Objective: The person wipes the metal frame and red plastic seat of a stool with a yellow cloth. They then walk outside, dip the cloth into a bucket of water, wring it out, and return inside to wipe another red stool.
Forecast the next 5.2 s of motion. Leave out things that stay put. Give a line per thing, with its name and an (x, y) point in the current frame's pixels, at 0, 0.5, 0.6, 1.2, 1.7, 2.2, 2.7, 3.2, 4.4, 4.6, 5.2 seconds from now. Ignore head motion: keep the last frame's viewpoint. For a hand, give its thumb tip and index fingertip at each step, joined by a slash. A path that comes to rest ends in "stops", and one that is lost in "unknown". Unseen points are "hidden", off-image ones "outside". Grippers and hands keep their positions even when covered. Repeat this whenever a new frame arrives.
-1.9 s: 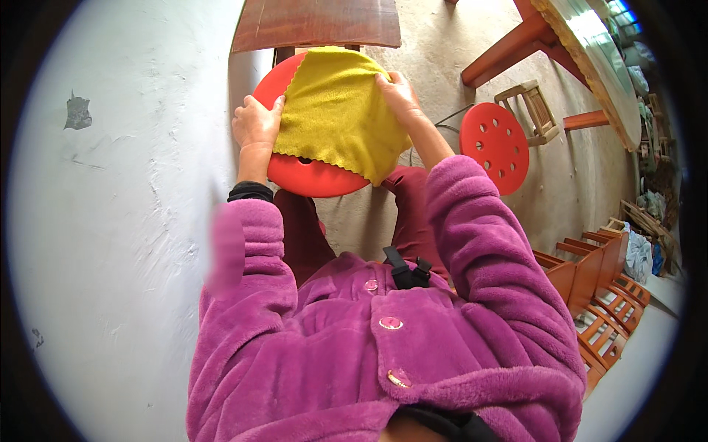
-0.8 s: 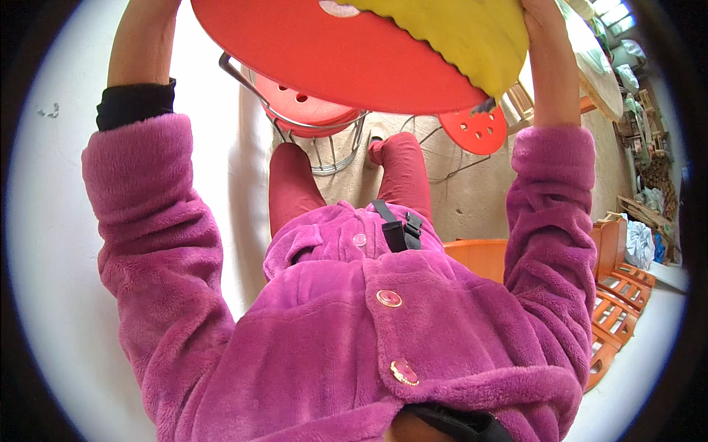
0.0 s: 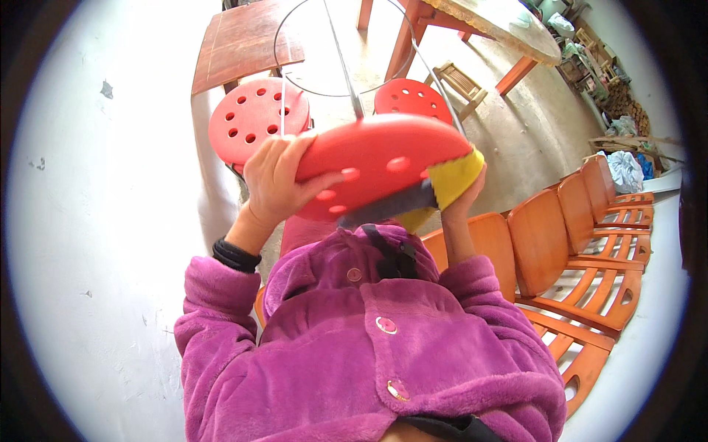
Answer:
red stool with metal legs: (374, 160) (364, 208) (369, 197) (368, 206) (354, 193) (353, 197) (353, 200) (388, 189) (384, 205) (382, 204) (383, 216)
yellow and grey cloth: (442, 186) (442, 220) (431, 219) (433, 230) (448, 185) (275, 158) (355, 185) (383, 184) (402, 215) (412, 225) (481, 200)
left hand: (341, 173)/(311, 136) (323, 180)/(315, 156) (319, 127)/(314, 120) (300, 152)/(302, 122) (282, 149)/(280, 125) (273, 156)/(279, 139) (283, 125)/(286, 107) (314, 88)/(322, 101) (333, 108)/(328, 92) (336, 109)/(330, 91) (325, 114)/(319, 93)
right hand: (473, 164)/(462, 148) (464, 204)/(445, 198) (459, 201)/(439, 196) (448, 206)/(441, 214) (479, 177)/(481, 181) (288, 164)/(280, 128) (393, 209)/(384, 168) (305, 220)/(330, 199) (406, 218)/(388, 216) (439, 245)/(423, 232) (477, 191)/(477, 175)

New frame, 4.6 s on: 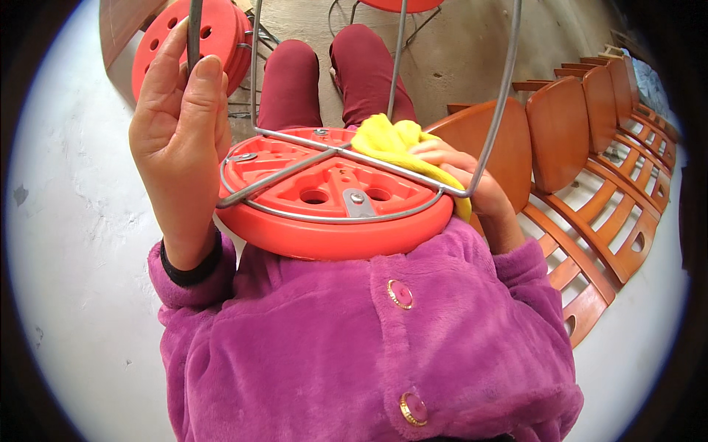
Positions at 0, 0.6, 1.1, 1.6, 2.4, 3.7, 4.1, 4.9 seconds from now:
red stool with metal legs: (334, 193) (343, 187) (347, 185) (342, 179) (329, 181) (338, 194) (339, 189) (351, 183)
yellow and grey cloth: (400, 149) (499, 117) (449, 119) outside (441, 157) hidden outside outside
left hand: (209, 63)/(201, 24) (205, 67)/(192, 31) (209, 64)/(199, 26) (214, 71)/(206, 23) (217, 75)/(206, 30) (250, 74)/(232, 22) (245, 72)/(227, 23) (238, 76)/(221, 23)
right hand: (438, 178)/(416, 157) (493, 106)/(494, 77) (438, 123)/(448, 112) outside (419, 126)/(423, 115) unknown

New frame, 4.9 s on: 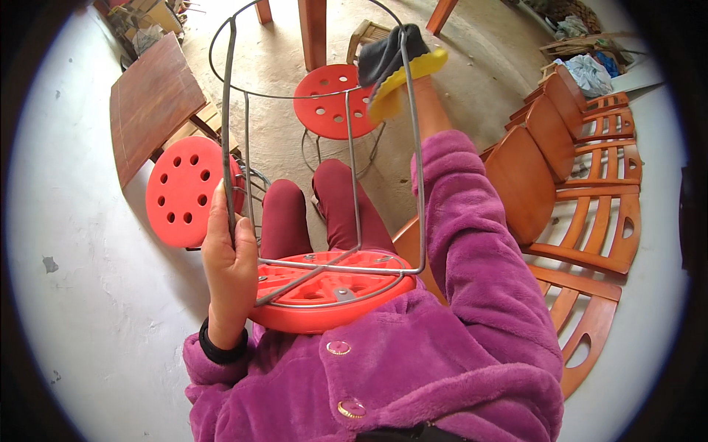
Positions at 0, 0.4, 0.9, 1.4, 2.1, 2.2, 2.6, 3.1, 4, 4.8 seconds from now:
red stool with metal legs: (329, 290) (331, 290) (321, 296) (326, 305) (314, 314) (314, 314) (312, 313) (328, 292) (326, 287) (330, 296)
yellow and grey cloth: (396, 69) (362, 100) (448, 89) (227, 186) (228, 206) (220, 216) (238, 186) (251, 157) (253, 198) (235, 67)
left hand: (242, 223)/(225, 184) (237, 227)/(220, 189) (237, 226)/(219, 189) (259, 229)/(254, 207) (250, 245)/(248, 232) (240, 277)/(239, 264) (232, 135)/(207, 107) (227, 91)/(235, 90) (235, 151)/(235, 142) (204, 6)/(214, 16)
right hand: (406, 39)/(392, 41) (354, 95)/(355, 100) (417, 60)/(416, 64) (213, 149)/(227, 123) (260, 294)/(247, 247) (263, 295)/(247, 245) (259, 288)/(251, 254) (265, 37)/(255, 18) (263, 1)/outside outside

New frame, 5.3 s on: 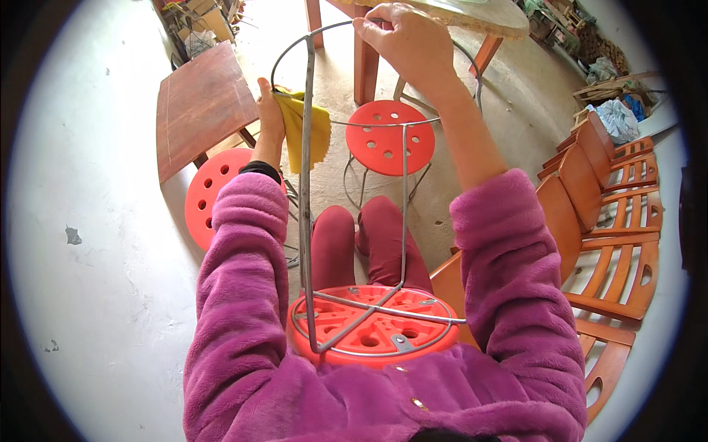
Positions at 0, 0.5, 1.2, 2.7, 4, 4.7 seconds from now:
yellow and grey cloth: (301, 127) (308, 142) (377, 141) (304, 152) (275, 270) (397, 134)
left hand: (256, 79)/(286, 91) (293, 108)/(311, 109) (363, 132)/(363, 128) (288, 134)/(301, 135) (292, 269)/(286, 267) (394, 97)/(391, 95)
right hand: (359, 23)/(373, 18) (384, 18)/(394, 17) (350, 25)/(365, 21) (355, 34)/(368, 31) (346, 37)/(358, 26) (324, 38)/(337, 23)

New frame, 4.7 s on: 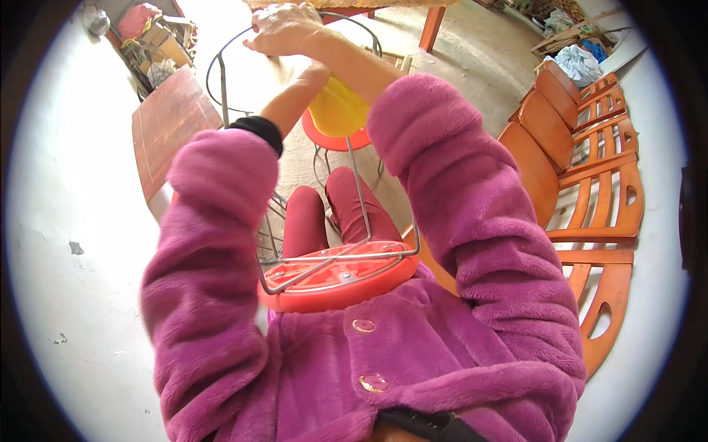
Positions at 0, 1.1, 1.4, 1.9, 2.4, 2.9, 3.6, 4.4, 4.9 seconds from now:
red stool with metal legs: (338, 275) (341, 273) (332, 273) (333, 262) (332, 257) (345, 231) (347, 232) (327, 93) (328, 96)
yellow and grey cloth: (337, 108) (345, 226) (327, 223) (225, 255) (252, 282) (266, 269) (259, 278) (240, 122) (257, 113)
left hand: (327, 78)/(326, 77) (362, 227)/(361, 223) (328, 207)/(343, 199) (218, 238)/(231, 223) (272, 263)/(273, 238) (282, 253)/(281, 225) (277, 259)/(271, 229) (258, 72)/(259, 73) (276, 72)/(277, 76)
right hand: (250, 43)/(261, 29) (258, 47)/(265, 30) (284, 38)/(291, 17) (318, 31)/(325, 15) (339, 53)/(344, 29) (376, 180)/(368, 176) (402, 234)/(409, 204) (347, 35)/(345, 38) (342, 50)/(345, 53)

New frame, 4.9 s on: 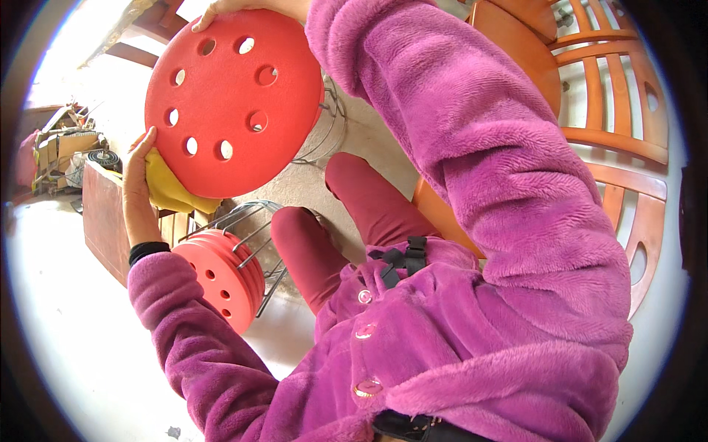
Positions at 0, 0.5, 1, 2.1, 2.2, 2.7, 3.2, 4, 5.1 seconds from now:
red stool with metal legs: (233, 103) (256, 106) (274, 111) (265, 100) stops
yellow and grey cloth: (175, 188) (208, 171) (235, 169) (270, 243) (289, 250) (328, 293) (276, 338) (217, 295) (272, 305)
left hand: (154, 128)/(161, 127) (192, 123)/(196, 126) (218, 129)/(221, 132) (228, 229)/(239, 224) (244, 236)/(255, 228) (308, 308)/(293, 286) (257, 352)/(259, 338) (225, 287)/(205, 295) (279, 316)/(284, 318)
right hand: (208, 35)/(217, 31) (228, 50)/(237, 46) (241, 67)/(250, 62) (382, 139)/(374, 143) (376, 151)/(367, 153) (318, 267)/(315, 265) (236, 303)/(231, 303) (224, 248)/(221, 254) (236, 188)/(234, 190)

